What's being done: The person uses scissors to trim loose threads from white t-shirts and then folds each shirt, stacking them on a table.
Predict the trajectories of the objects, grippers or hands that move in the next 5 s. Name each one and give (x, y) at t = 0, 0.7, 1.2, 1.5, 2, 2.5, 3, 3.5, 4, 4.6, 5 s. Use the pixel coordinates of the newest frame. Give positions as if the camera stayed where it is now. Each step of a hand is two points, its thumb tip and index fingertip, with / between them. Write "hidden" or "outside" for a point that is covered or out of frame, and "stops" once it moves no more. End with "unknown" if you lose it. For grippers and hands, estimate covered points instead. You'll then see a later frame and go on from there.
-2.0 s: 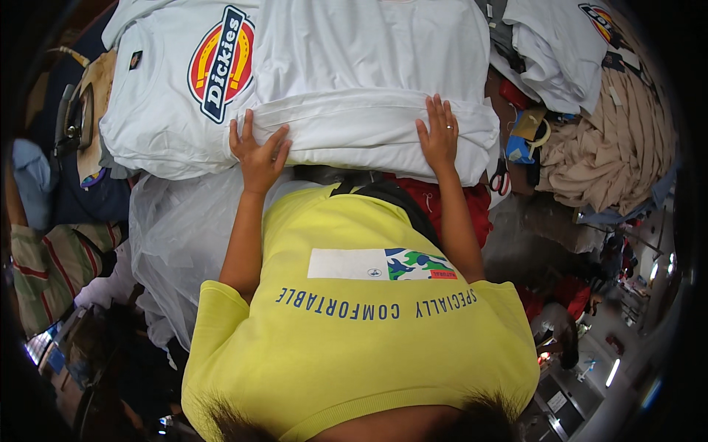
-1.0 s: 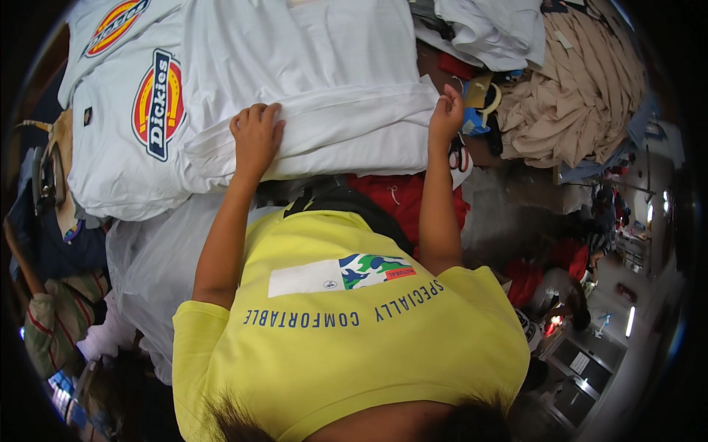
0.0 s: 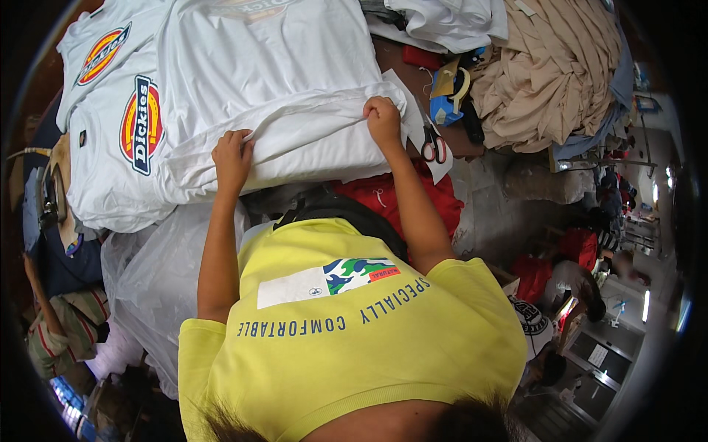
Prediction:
white Dickies sleeveless shirt: (277, 69) (278, 70) (267, 66) (266, 90) (280, 64) (252, 157) (248, 108) (253, 69) (262, 68) (279, 98) (260, 111)
left hand: (251, 142)/(249, 134) (245, 152)/(240, 135) (241, 132)/(230, 123) (193, 239)/(193, 220) (250, 107)/(234, 84) (187, 92)/(191, 58) (174, 191)/(177, 142) unknown
right hand: (369, 109)/(364, 104) (369, 174)/(369, 172) (264, 126)/(257, 119) (271, 168)/(267, 163) (273, 121)/(268, 113) (304, 177)/(290, 164) (369, 120)/(328, 90) outside (341, 170)/(337, 157) (419, 163)/(425, 165) (429, 158)/(437, 155)

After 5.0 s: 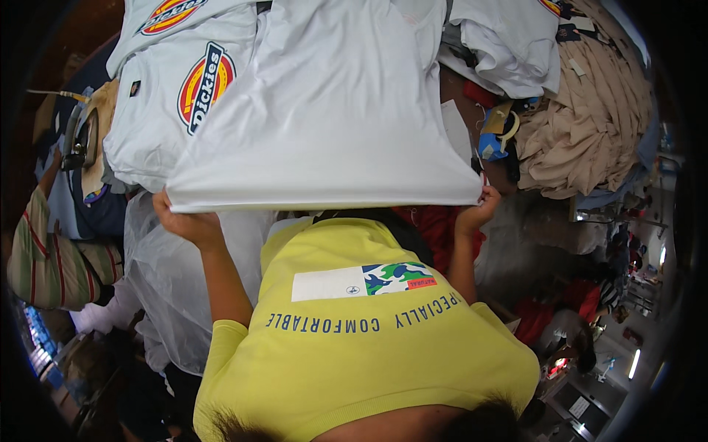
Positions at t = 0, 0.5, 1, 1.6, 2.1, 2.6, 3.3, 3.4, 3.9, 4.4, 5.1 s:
white Dickies sleeveless shirt: (337, 110) (366, 67) (365, 67) outside (338, 67) hidden (330, 105) (329, 107) (329, 108) (326, 103) (335, 90)
left hand: (195, 187)/(180, 192) (348, 141)/(351, 115) (386, 144)/(387, 131) unknown
right hand: (471, 188)/(479, 186) (342, 147)/(331, 114) outside unknown

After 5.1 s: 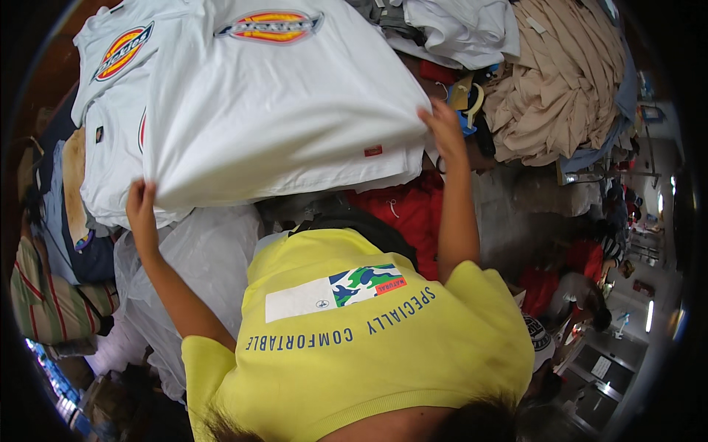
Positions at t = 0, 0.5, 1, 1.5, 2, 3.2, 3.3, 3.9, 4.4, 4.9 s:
white Dickies sleeveless shirt: (282, 99) (306, 128) (300, 126) (298, 145) (308, 192) (305, 139) stops
left hand: (151, 183)/(151, 183) (219, 229)/(214, 224) (201, 183)/(199, 171) (214, 150)/(201, 138) (199, 225)/(242, 210) (215, 78)/(224, 85) (215, 80)/(224, 88) (213, 92)/(239, 84) (227, 76)/(237, 75) (221, 104)/(230, 88)
right hand: (418, 109)/(419, 101) (405, 197)/(408, 193) (395, 153)/(395, 145) (367, 126)/(368, 118) (387, 165)/(380, 166) (391, 66)/(381, 66) (389, 67)/(378, 67) (364, 76)/(375, 70) (358, 66)/(353, 60) (360, 101)/(357, 88)

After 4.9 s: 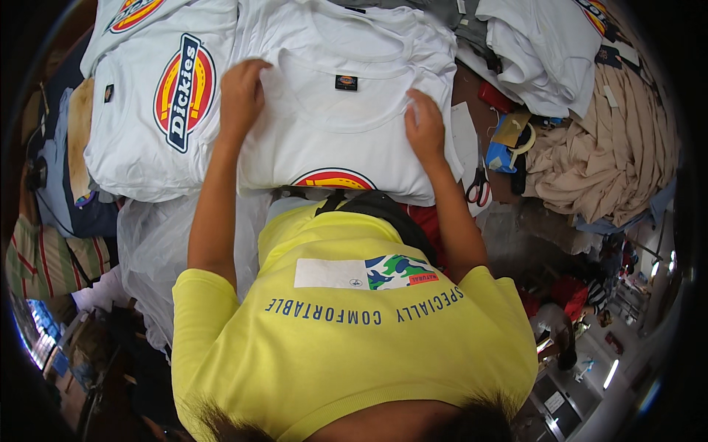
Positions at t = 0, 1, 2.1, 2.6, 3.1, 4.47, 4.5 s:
white Dickies sleeveless shirt: (341, 130) (345, 132) (345, 132) (345, 132) (345, 132) (357, 135) (358, 136)
small piece of pale yellow tape: hidden hidden hidden (316, 80) hidden (278, 95) (278, 95)
left hand: (254, 80)/(267, 64) (254, 71)/(271, 53) (268, 67)/(279, 50) (274, 74)/(279, 52) (273, 73)/(279, 52) (428, 76)/(425, 85) (435, 73)/(433, 85)
right hand: (410, 108)/(411, 93) (517, 156)/(512, 152) (504, 170)/(505, 173) (299, 111)/(314, 89) (283, 87)/(295, 78) (415, 207)/(421, 197) (412, 206)/(418, 197)

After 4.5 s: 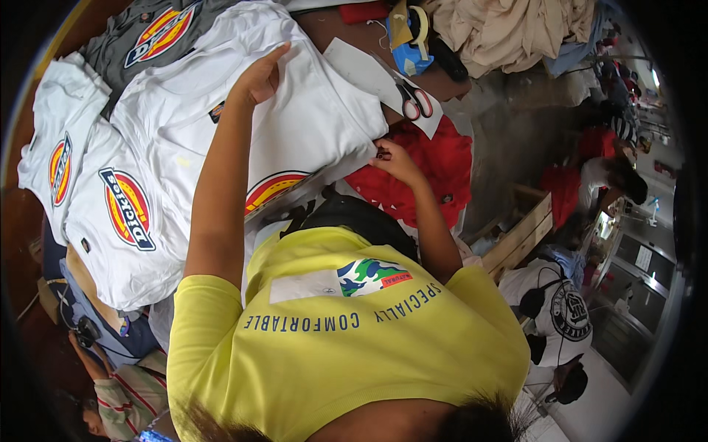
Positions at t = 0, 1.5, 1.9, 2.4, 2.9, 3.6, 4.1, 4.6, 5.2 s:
white Dickies sleeveless shirt: (277, 138) (287, 145) (280, 149) (265, 158) (265, 152) (267, 145) (242, 148) (236, 161) (252, 157)
left hand: (285, 40)/(297, 49) (181, 79)/(222, 65) (156, 110)/(194, 89) (145, 145)/(176, 122) (154, 121)/(188, 109) (208, 142)/(202, 135) (233, 234)/(221, 236) (261, 246)/(248, 228) (289, 249)/(276, 240)
right hand: (370, 161)/(372, 149) (387, 158)/(392, 151) (388, 162)/(389, 159) (379, 172)/(378, 169) (388, 167)/(386, 166) (379, 110)/(379, 90) (144, 148)/(140, 143) (233, 99)/(223, 95) (246, 92)/(243, 82)

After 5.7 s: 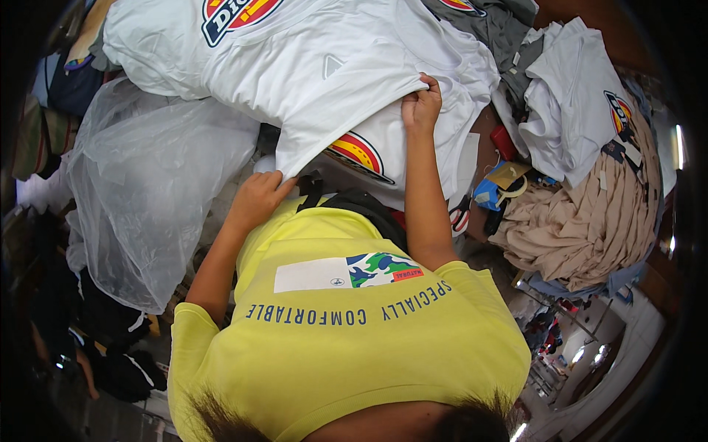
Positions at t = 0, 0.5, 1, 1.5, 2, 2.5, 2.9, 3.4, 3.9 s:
white Dickies sleeveless shirt: (348, 116) (352, 112) (358, 120) (364, 117) (361, 108) (443, 119) (462, 104) (425, 120) (511, 303)
left hand: (281, 191)/(292, 180) (268, 177)/(267, 172) (233, 133)/(223, 136) (233, 119)/(226, 114) (209, 94)/(201, 89) unknown
right hand: (414, 81)/(424, 77) (412, 85)/(423, 80) (425, 142)/(428, 135) (403, 208)/(419, 208) (395, 207)/(395, 207) (580, 228)/(598, 202) (593, 228)/(600, 221) (584, 157)/(578, 145) (566, 266)/(601, 267)

